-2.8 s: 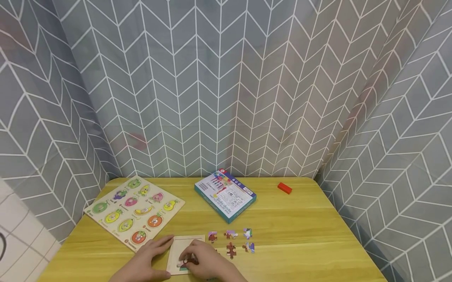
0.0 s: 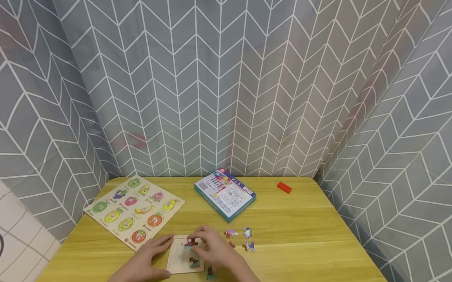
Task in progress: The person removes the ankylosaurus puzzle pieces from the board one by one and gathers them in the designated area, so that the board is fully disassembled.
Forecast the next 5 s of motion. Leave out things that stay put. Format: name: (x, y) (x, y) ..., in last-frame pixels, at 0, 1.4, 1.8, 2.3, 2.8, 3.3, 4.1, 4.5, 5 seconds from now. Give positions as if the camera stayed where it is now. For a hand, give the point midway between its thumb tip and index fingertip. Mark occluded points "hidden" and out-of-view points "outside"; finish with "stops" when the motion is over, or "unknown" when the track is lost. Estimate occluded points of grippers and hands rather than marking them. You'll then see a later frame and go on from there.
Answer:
white, brown and teal jigsaw edge piece: (190, 244) (230, 273) stops
right hand: (185, 245) (228, 275) (228, 275) (228, 275) (226, 265) (209, 244) (190, 264) stops

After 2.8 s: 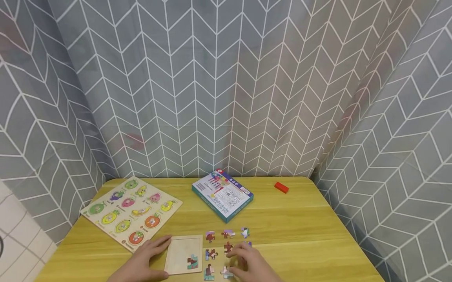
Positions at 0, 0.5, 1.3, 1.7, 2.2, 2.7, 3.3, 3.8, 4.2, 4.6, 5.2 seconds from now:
teal and brown jigsaw corner piece: (192, 262) (192, 262) (192, 262) (193, 262) (192, 262) (193, 262) (193, 260) (211, 231) (239, 235) (251, 248) (252, 266)
right hand: (224, 265) (207, 244) (188, 264) (188, 265) (189, 264) (189, 265) (191, 260) (208, 233) (235, 237) (248, 251) (249, 269)

